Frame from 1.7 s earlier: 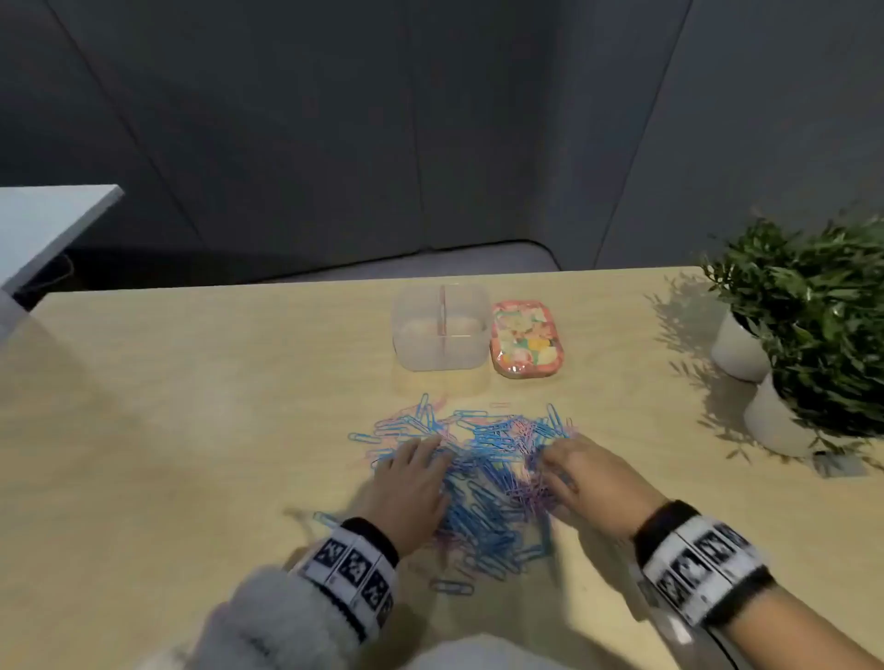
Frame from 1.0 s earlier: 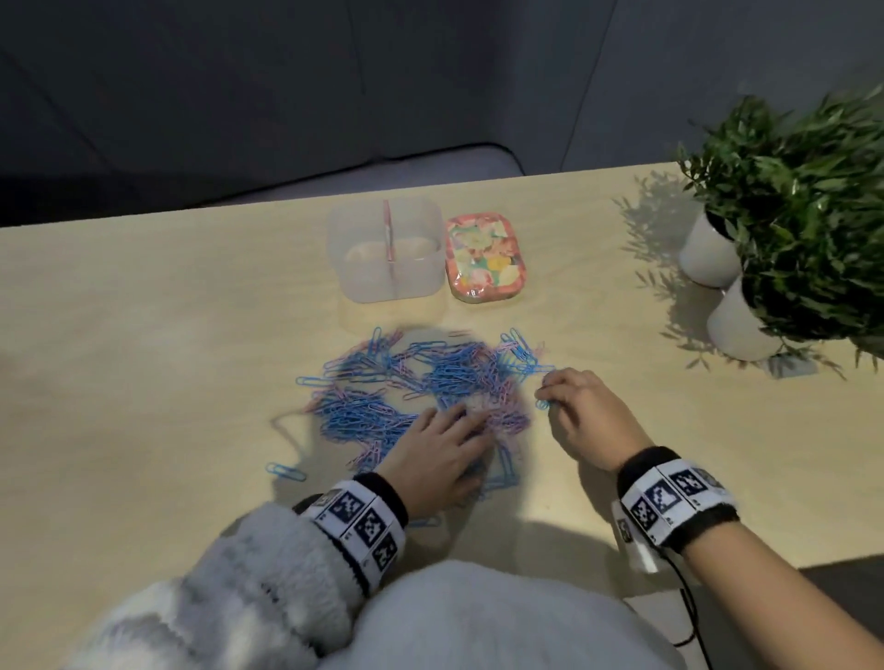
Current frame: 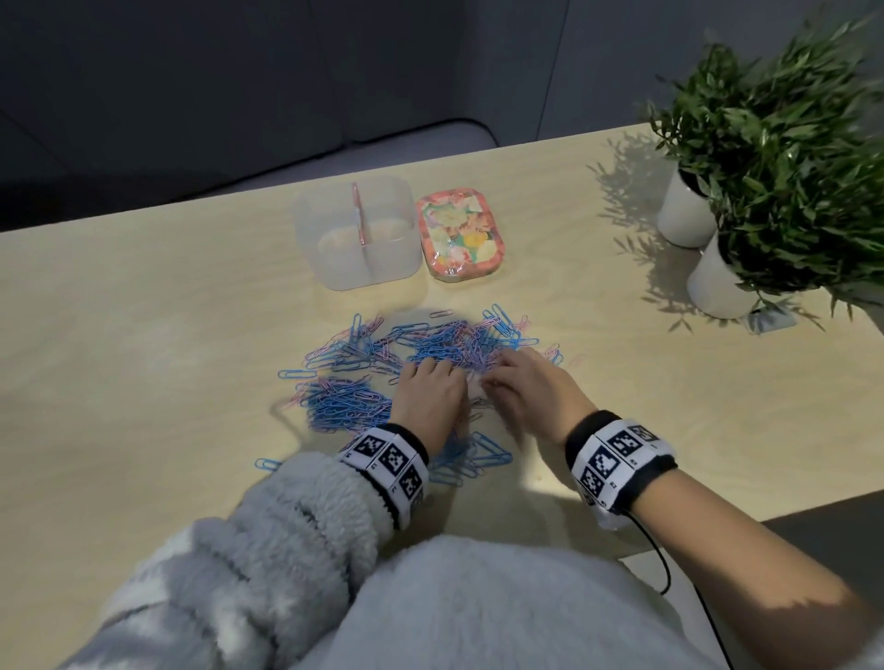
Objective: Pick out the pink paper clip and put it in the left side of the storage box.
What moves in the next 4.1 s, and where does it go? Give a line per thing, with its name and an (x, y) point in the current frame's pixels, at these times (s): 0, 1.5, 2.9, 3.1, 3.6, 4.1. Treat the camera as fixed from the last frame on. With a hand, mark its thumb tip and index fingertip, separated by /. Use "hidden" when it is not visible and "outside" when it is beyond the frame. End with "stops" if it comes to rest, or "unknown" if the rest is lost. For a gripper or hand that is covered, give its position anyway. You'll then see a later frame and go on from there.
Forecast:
bunch of pink paper clips: (491, 400) (491, 400) (508, 396) (511, 395) (513, 350) (429, 248)
left hand: (458, 392)/(456, 379) (456, 368)/(453, 362) (487, 396)/(498, 389) (486, 387)/(494, 386) (427, 305)/(429, 309) (334, 219)/(329, 218)
right hand: (495, 387)/(487, 392) (531, 359)/(537, 361) (516, 401)/(515, 408) (518, 393)/(510, 396) (509, 357)/(509, 349) (435, 251)/(439, 240)

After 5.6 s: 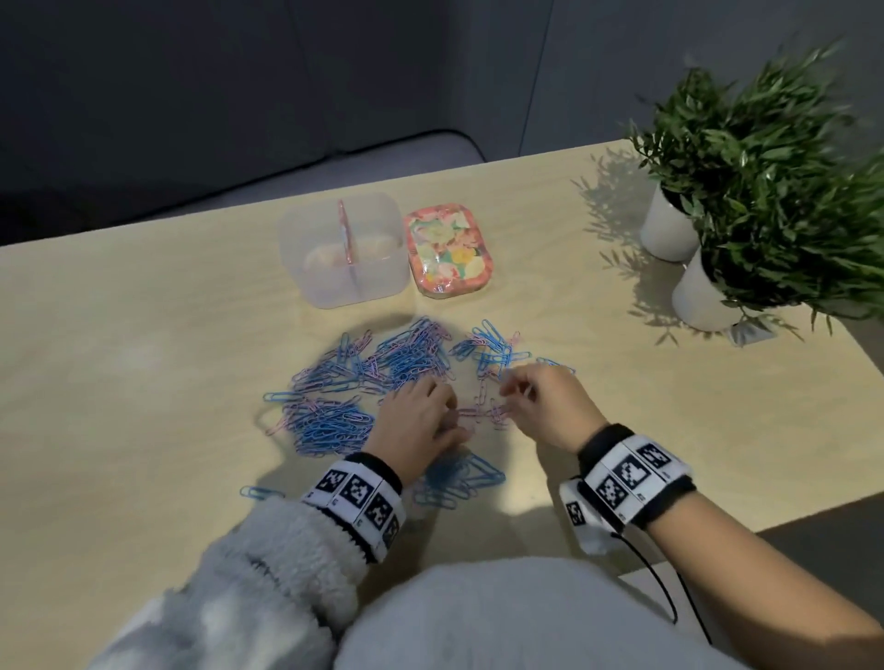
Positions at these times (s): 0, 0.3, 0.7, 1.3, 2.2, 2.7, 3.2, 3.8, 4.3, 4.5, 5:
left hand: (465, 428)/(453, 404) (413, 430)/(419, 426) (423, 442)/(426, 437) (445, 448)/(443, 434) (514, 404)/(516, 371) (523, 361)/(500, 353) (500, 375)/(508, 370) (487, 398)/(491, 390) (490, 384)/(499, 369) (454, 364)/(464, 345) (445, 387)/(461, 375)
right hand: (509, 400)/(499, 407) (520, 376)/(503, 372) (459, 435)/(459, 428) (516, 452)/(527, 451) (551, 375)/(551, 372) (589, 352)/(579, 356) (580, 391)/(564, 389) (528, 361)/(513, 361) (531, 379)/(511, 382) (493, 350)/(483, 350) (487, 326)/(476, 324)

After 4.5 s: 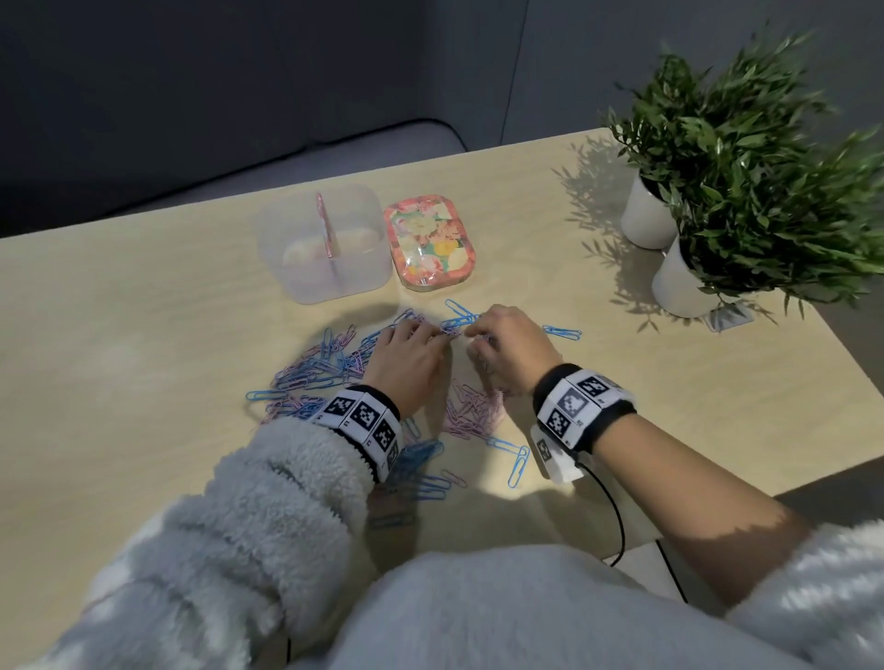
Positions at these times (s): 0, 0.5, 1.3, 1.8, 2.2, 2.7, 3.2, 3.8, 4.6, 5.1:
bunch of pink paper clips: (474, 412) (474, 412) (474, 412) (474, 412) (474, 412) (480, 416) (474, 414) (497, 377) (307, 245) hidden
small bunch of pink paper clips: hidden hidden hidden hidden hidden hidden hidden (463, 402) (343, 387) (303, 241)
left hand: (439, 357)/(449, 338) (431, 380)/(446, 368) (444, 399)/(454, 387) (460, 357)/(469, 349) (453, 433)/(448, 391) (465, 434)/(459, 407) (462, 410)/(465, 397) (455, 403)/(461, 392) (347, 389)/(352, 385) (298, 251)/(297, 244)
right hand: (478, 342)/(468, 343) (472, 318)/(461, 316) (509, 336)/(499, 335) (511, 390)/(495, 395) (502, 450)/(515, 433) (476, 442)/(477, 403) (491, 416)/(485, 404) (490, 385)/(495, 378) (298, 229)/(295, 230) (420, 269)/(421, 282)

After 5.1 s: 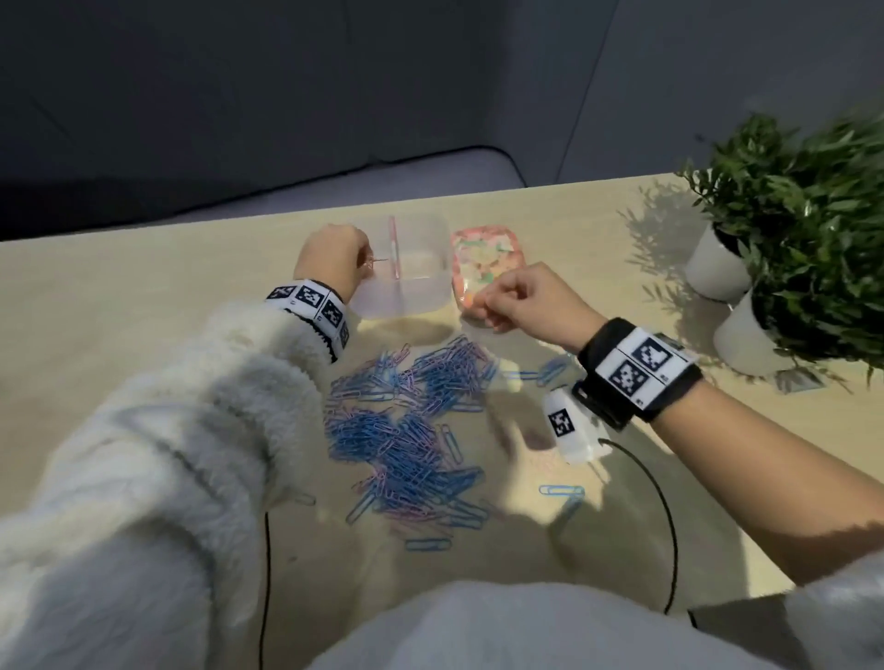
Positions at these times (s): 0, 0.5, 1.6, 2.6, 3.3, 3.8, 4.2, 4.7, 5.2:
small bunch of pink paper clips: (547, 467) (547, 449) (539, 459) (532, 455) (576, 458) (436, 280) (379, 261) hidden hidden
pink paper clip: (492, 509) (492, 509) (492, 509) (492, 509) (507, 508) (428, 401) (352, 313) (378, 259) hidden
left hand: (368, 269)/(367, 262) (440, 313)/(440, 317) (474, 455)/(493, 427) (474, 429)/(485, 419) (504, 507)/(505, 499) (429, 408)/(421, 424) (357, 309)/(355, 322) (374, 254)/(376, 248) (443, 405)/(452, 384)
right hand: (484, 299)/(482, 311) (541, 478)/(543, 431) (559, 458)/(543, 444) (525, 455)/(534, 459) (560, 468)/(572, 474) (442, 275)/(432, 280) (378, 237)/(376, 229) (492, 329)/(474, 334) (557, 386)/(535, 388)

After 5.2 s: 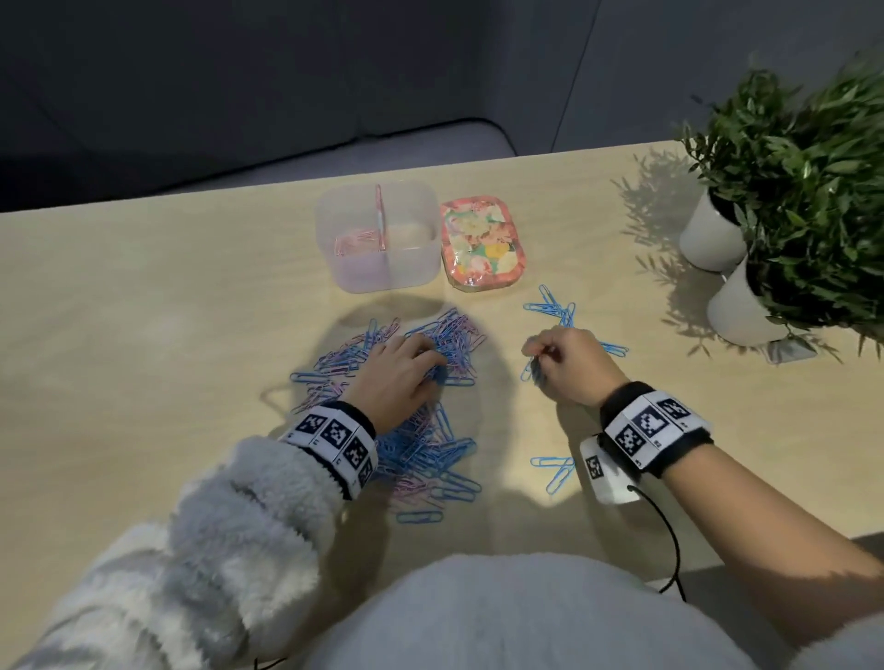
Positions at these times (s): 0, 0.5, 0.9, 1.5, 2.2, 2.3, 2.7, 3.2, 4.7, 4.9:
small bunch of pink paper clips: (467, 336) (467, 336) (467, 336) (467, 336) (467, 336) (467, 336) (472, 329) (475, 357) (516, 362) (525, 354)
few blue paper clips: hidden (463, 365) (501, 393) stops
left hand: (434, 379)/(443, 359) (417, 388)/(419, 366) (457, 384)/(457, 381) (440, 414)/(447, 393) (468, 349)/(467, 350) (452, 336)/(455, 328) (450, 341)/(440, 345) (449, 339)/(445, 336) (425, 308)/(435, 295) (464, 340)/(444, 320)
right hand: (549, 359)/(527, 361) (479, 373)/(482, 375) (523, 405)/(524, 404) (467, 361)/(475, 362) (522, 418)/(523, 420) (529, 411)/(528, 415) (462, 349)/(474, 325) (485, 354)/(488, 354) (517, 367)/(520, 369) (511, 366)/(518, 370)

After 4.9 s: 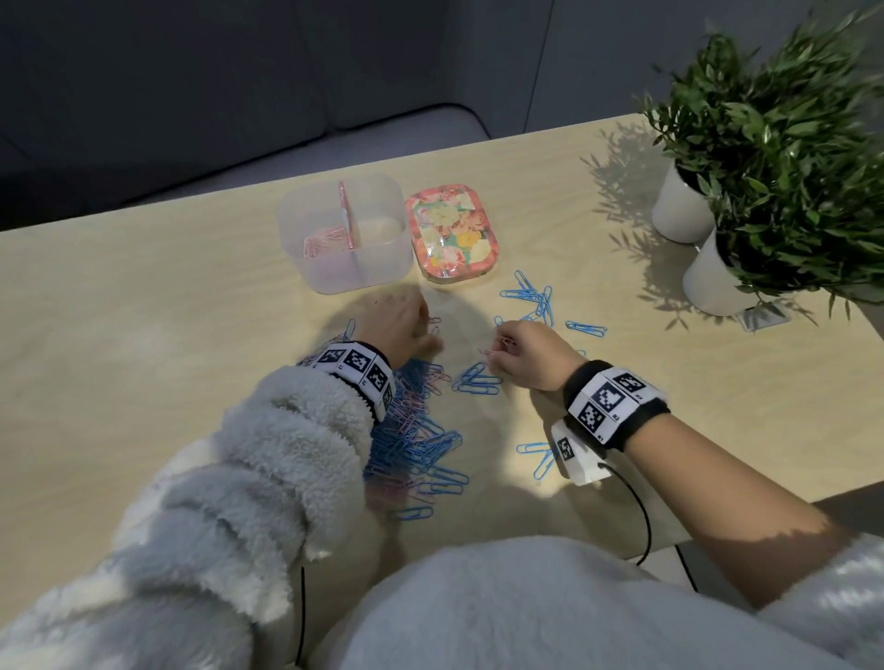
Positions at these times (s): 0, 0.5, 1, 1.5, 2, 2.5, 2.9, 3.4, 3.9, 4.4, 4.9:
small bunch of pink paper clips: (503, 343) (449, 266) (314, 211) hidden hidden hidden hidden hidden hidden hidden hidden
small bunch of pink paper clips: hidden hidden hidden hidden (402, 329) (444, 336) (487, 333) (424, 354) (447, 353) (449, 375) (460, 357)
left hand: (442, 333)/(421, 314) (422, 335)/(407, 333) (300, 279)/(292, 288) (313, 236)/(319, 237) (379, 333)/(377, 329) (370, 329)/(373, 326) (417, 346)/(409, 337) (404, 388)/(400, 380) (436, 375)/(416, 365) (397, 359)/(401, 357) (405, 372)/(388, 395)
right hand: (491, 355)/(498, 359) (435, 278)/(443, 286) (327, 208)/(315, 222) (427, 316)/(415, 323) (407, 340)/(401, 337) (447, 339)/(446, 337) (485, 319)/(472, 325) (424, 352)/(436, 361) (449, 353)/(456, 352) (449, 375)/(463, 385) (451, 344)/(448, 342)

